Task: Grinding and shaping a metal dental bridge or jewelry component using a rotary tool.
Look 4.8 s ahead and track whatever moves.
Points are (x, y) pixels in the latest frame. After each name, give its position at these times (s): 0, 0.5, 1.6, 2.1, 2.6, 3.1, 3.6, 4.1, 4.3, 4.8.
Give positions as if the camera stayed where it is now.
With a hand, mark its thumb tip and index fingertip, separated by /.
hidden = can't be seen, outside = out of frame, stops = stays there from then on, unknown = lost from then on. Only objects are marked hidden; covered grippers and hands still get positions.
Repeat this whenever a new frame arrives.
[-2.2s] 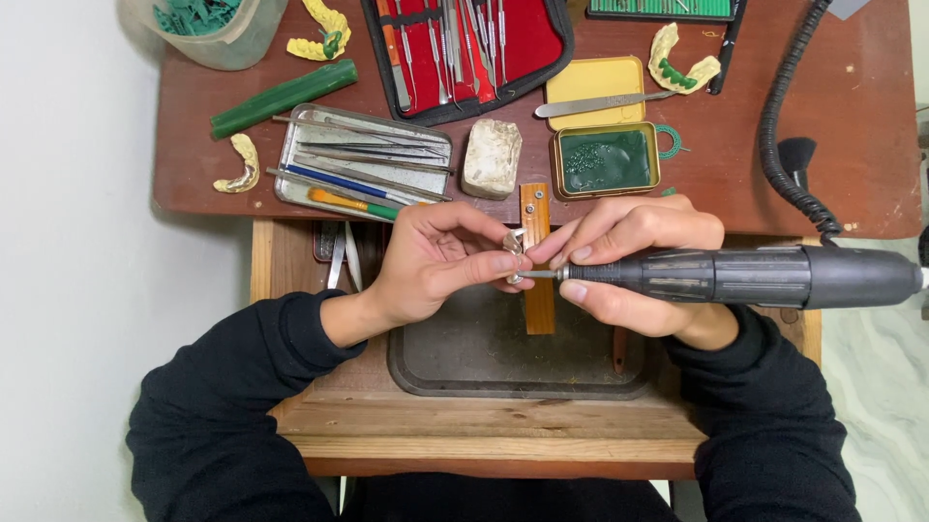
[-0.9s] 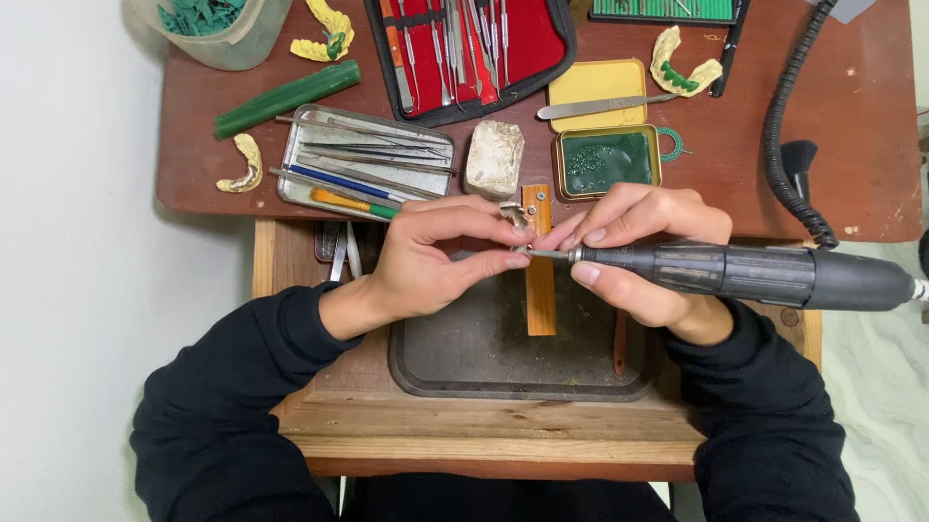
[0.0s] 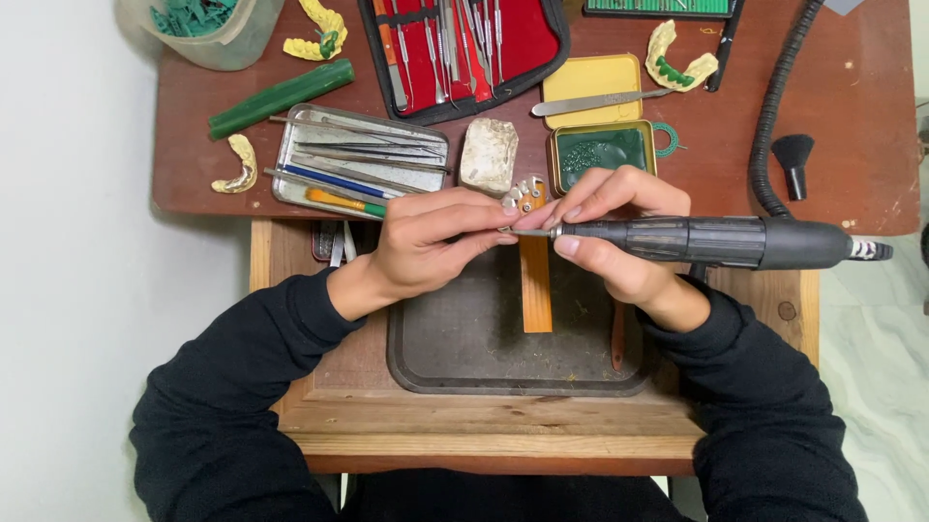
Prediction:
black rotary tool handpiece: (708, 241) (720, 251) (714, 279) (709, 271) (713, 275) (716, 274) (724, 236) (715, 238) (715, 235) (709, 223)
silver metal dental bridge: (520, 199) (522, 201) (502, 214) (510, 221) (510, 222) (514, 219) stops
left hand: (506, 237)/(511, 217) (518, 232)/(516, 214) (502, 244)/(487, 232) (508, 249)/(492, 240) (508, 250)/(491, 245) (510, 252)/(491, 244) (511, 255)/(499, 236) stops
right hand: (563, 242)/(585, 224) (579, 242)/(607, 217) (560, 262)/(586, 246) (555, 261)/(575, 246) (553, 265)/(577, 250) (555, 262)/(579, 250) (569, 252)/(597, 231) (558, 253)/(582, 235) stops

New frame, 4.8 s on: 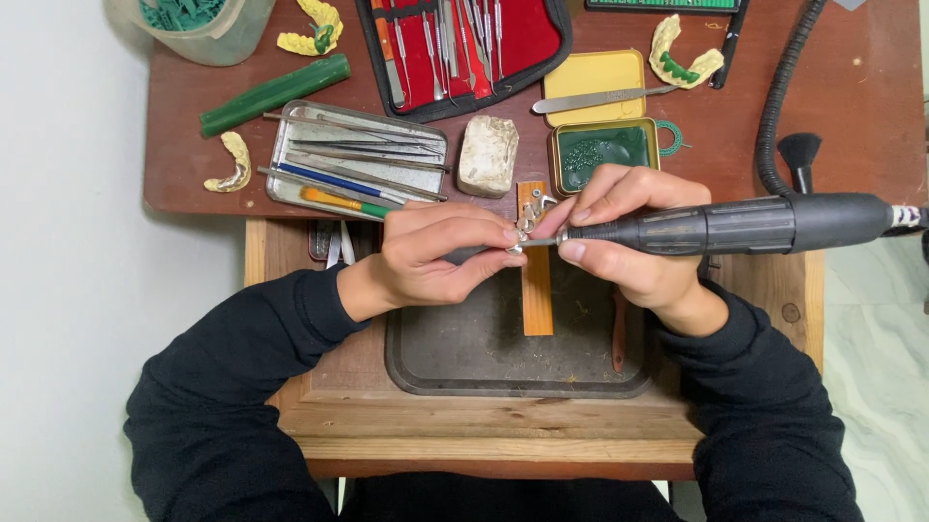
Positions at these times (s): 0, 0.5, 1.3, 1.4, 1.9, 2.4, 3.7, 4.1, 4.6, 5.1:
black rotary tool handpiece: (726, 228) (721, 217) (718, 217) (723, 215) (720, 215) (730, 224) (719, 259) stops
silver metal dental bridge: (530, 219) (533, 219) (534, 219) (535, 220) (533, 219) (526, 215) (513, 213) (511, 225) stops
right hand: (568, 250)/(594, 231) (571, 248)/(594, 226) (556, 248)/(582, 226) (561, 247)/(585, 227) (561, 245)/(585, 225) (573, 246)/(595, 224) (552, 245)/(577, 230) stops

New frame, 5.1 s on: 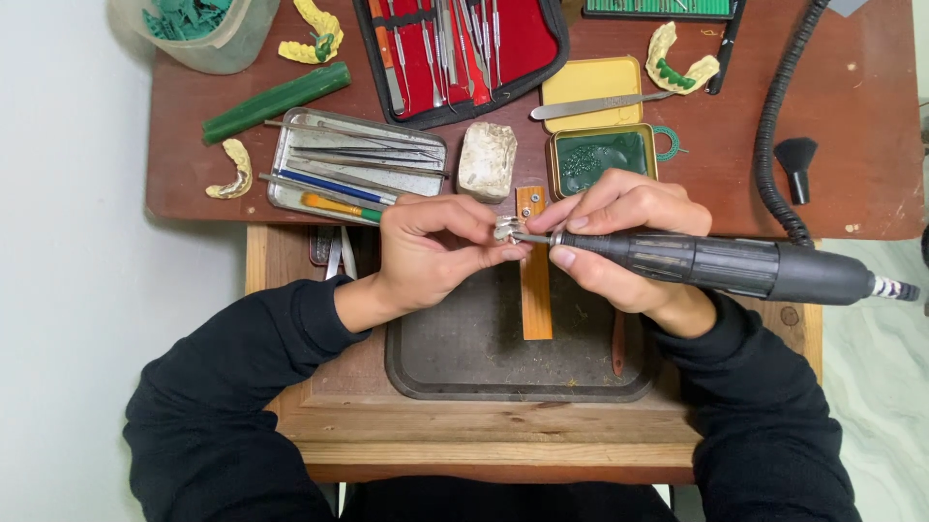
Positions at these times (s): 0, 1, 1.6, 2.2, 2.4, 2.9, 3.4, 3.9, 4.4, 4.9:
black rotary tool handpiece: (717, 262) (721, 262) (721, 264) (717, 264) (718, 265) (717, 267) (720, 268) (729, 263) (733, 258) (733, 273)
silver metal dental bridge: (507, 228) (509, 229) (509, 229) (508, 229) (509, 231) (507, 233) (507, 236) (509, 235) (490, 257) (498, 274)
left hand: (516, 253)/(493, 249) (518, 254)/(494, 250) (517, 255)/(494, 249) (516, 258)/(495, 252) (517, 258)/(497, 252) (516, 258)/(495, 254) (516, 258)/(495, 252) (521, 257)/(496, 248) (520, 266)/(501, 233) (523, 270)/(507, 249)
right hand: (551, 252)/(577, 236) (558, 250)/(580, 234) (557, 252)/(579, 236) (556, 254)/(578, 238) (555, 254)/(578, 237) (554, 257)/(577, 241) (554, 257)/(577, 240) (565, 259)/(587, 240) (579, 261)/(599, 239) (559, 269)/(582, 250)

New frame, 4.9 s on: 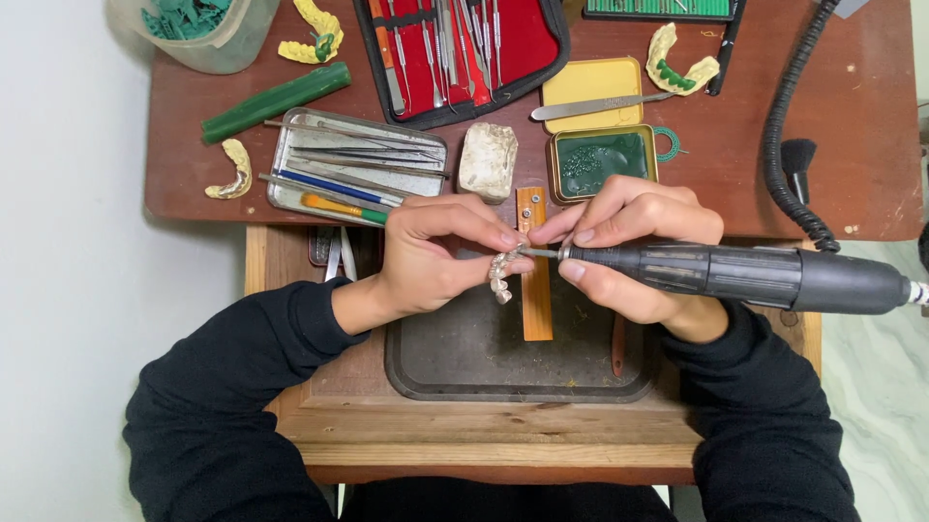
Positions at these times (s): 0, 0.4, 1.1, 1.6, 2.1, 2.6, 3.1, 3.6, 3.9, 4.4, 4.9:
black rotary tool handpiece: (734, 273) (730, 270) (731, 269) (736, 263) (737, 264) (730, 267) (733, 268) (739, 276) (724, 304) stops
left hand: (524, 269)/(509, 248) (525, 270)/(510, 251) (528, 271)/(512, 253) (529, 268)/(519, 251) (527, 268)/(518, 248) (526, 268)/(516, 253) (524, 269)/(514, 260) (525, 270)/(514, 264) stops
right hand: (560, 268)/(583, 249) (555, 264)/(577, 248) (555, 265)/(577, 252) (556, 260)/(578, 247) (555, 262)/(577, 248) (555, 264)/(574, 250) (556, 265)/(575, 254) (563, 272)/(583, 258) (551, 277)/(572, 266) stops

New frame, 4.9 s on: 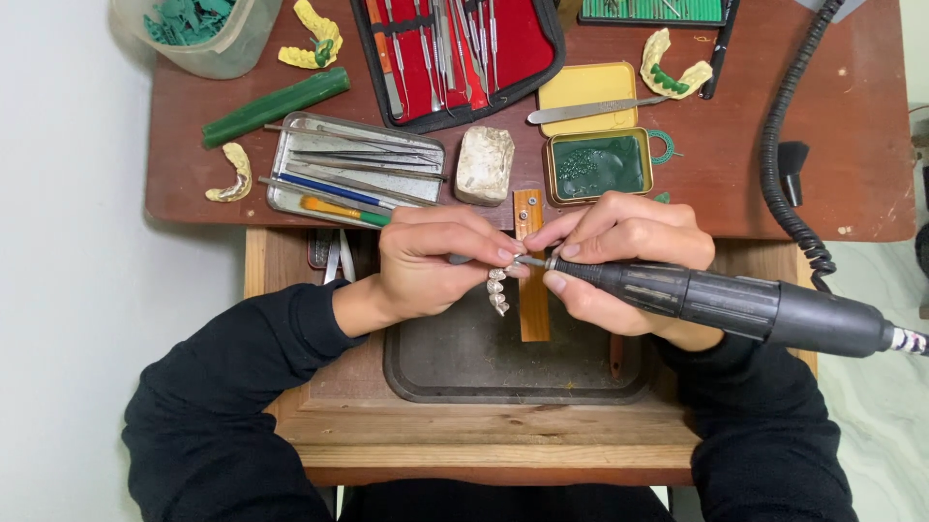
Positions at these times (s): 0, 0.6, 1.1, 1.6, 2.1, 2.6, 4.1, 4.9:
left hand: (513, 253)/(508, 268) (516, 279)/(507, 270) (514, 273)/(507, 267) (508, 267)/(504, 267) (508, 268)/(503, 269) (508, 273)/(503, 271) stops
right hand: (545, 275)/(567, 261) (572, 286)/(595, 271) (554, 288)/(583, 275) (551, 289)/(581, 276) (551, 290)/(579, 278) (557, 291)/(586, 275) (561, 287)/(587, 277) (564, 294)/(590, 284)

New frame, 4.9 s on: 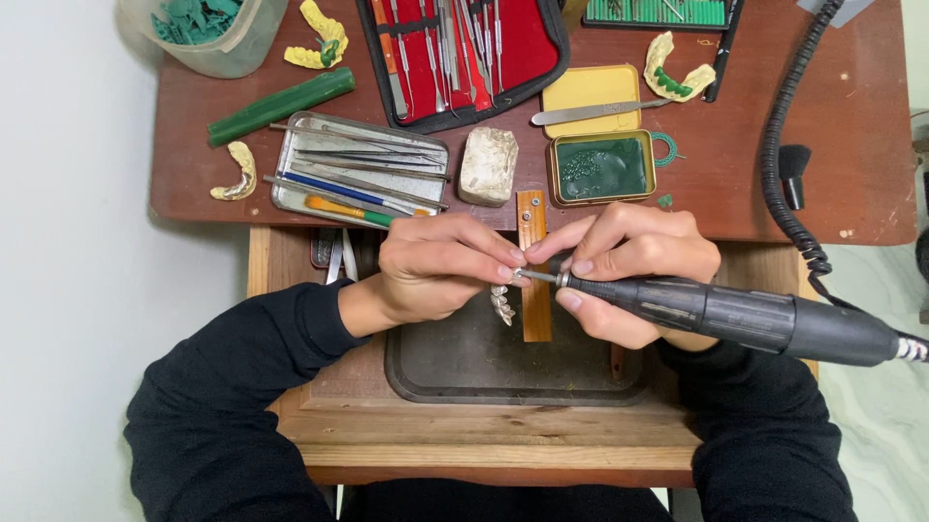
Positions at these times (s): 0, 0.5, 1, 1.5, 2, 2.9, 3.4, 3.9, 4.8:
black rotary tool handpiece: (729, 315) (727, 313) (728, 313) (726, 308) (735, 296) (724, 301) (732, 304) (725, 297) (732, 277)
left hand: (512, 277)/(506, 278) (510, 273)/(505, 274) (513, 276)/(507, 277) (510, 273)/(506, 280) (515, 280)/(511, 285) (517, 282)/(508, 277) (521, 279)/(506, 263) (522, 289)/(501, 265) (525, 290)/(509, 270)
right hand: (566, 293)/(592, 284) (566, 292)/(593, 282) (565, 293)/(592, 284) (566, 293)/(589, 283) (575, 288)/(603, 275) (567, 293)/(587, 280) (578, 289)/(605, 268) (566, 290)/(588, 276) (570, 283)/(592, 273)

